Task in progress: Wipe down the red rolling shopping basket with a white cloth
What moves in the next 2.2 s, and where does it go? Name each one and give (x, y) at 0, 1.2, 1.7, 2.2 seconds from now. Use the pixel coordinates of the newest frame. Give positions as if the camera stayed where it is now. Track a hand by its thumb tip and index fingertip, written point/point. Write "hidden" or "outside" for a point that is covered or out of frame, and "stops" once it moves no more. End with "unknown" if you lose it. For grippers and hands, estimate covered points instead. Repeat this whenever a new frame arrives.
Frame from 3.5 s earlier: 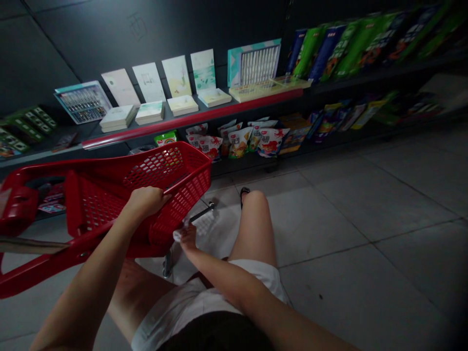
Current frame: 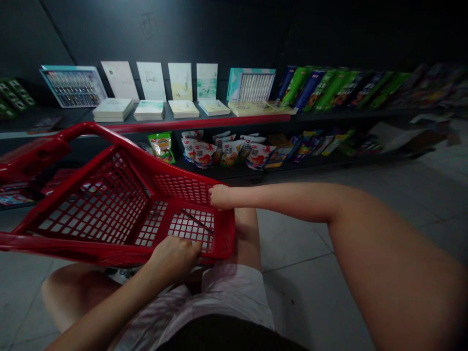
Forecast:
red rolling shopping basket: (139, 210) (151, 212) (166, 212) (187, 206)
left hand: (198, 255)/(193, 253) (193, 286)/(183, 272) (196, 307)/(184, 289) (183, 290)/(177, 286)
right hand: (223, 219)/(221, 218) (171, 185)/(175, 189) unknown

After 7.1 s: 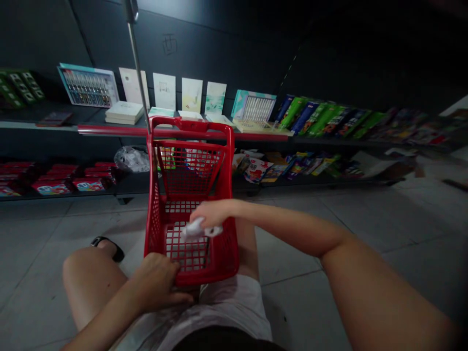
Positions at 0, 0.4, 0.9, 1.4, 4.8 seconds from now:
red rolling shopping basket: (190, 207) (171, 202) (163, 193) (159, 193) (183, 194)
white cloth: (199, 230) (210, 180) (219, 158) (204, 177) (223, 198)
left hand: (191, 292)/(175, 277) (213, 257)/(202, 238) (182, 230)/(185, 205) (178, 230)/(178, 205) (185, 245)/(193, 217)
right hand: (197, 216)/(196, 219) (216, 194)/(209, 183) (220, 162)/(222, 151) (207, 183)/(202, 173) (222, 199)/(223, 188)

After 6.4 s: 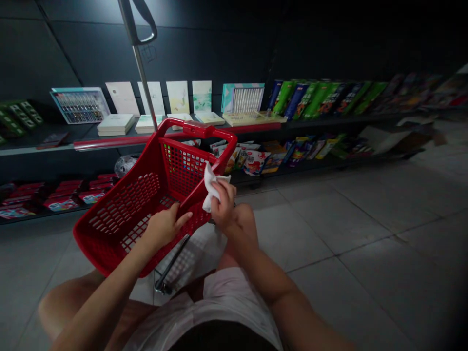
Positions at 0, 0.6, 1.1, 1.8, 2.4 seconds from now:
red rolling shopping basket: (159, 198) (156, 202) (145, 204) (138, 205) (128, 207)
white cloth: (212, 185) (224, 176) (230, 176) (202, 157) (198, 157)
left hand: (187, 213)/(180, 210) (157, 224)/(152, 226) (149, 221)/(145, 216) (218, 225)/(202, 225) (188, 258)/(176, 248)
right hand: (214, 198)/(207, 185) (225, 188)/(220, 175) (239, 171)/(223, 171) (207, 152)/(194, 154) (204, 156)/(190, 158)

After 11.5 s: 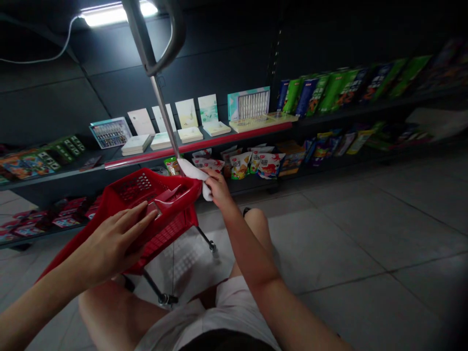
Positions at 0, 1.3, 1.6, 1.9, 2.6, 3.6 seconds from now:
red rolling shopping basket: (143, 216) (146, 219) (152, 209) (156, 209) hidden (143, 205)
white cloth: (197, 176) (162, 138) (185, 231) (199, 196) (191, 186) (179, 222)
left hand: (140, 241)/(156, 213) (173, 276)/(162, 261) (156, 274)/(147, 264) (169, 257)/(158, 251) unknown
right hand: (208, 176)/(202, 169) (176, 162)/(169, 127) (191, 242)/(178, 226) (204, 211)/(196, 195) (195, 200)/(192, 186) (184, 229)/(178, 217)

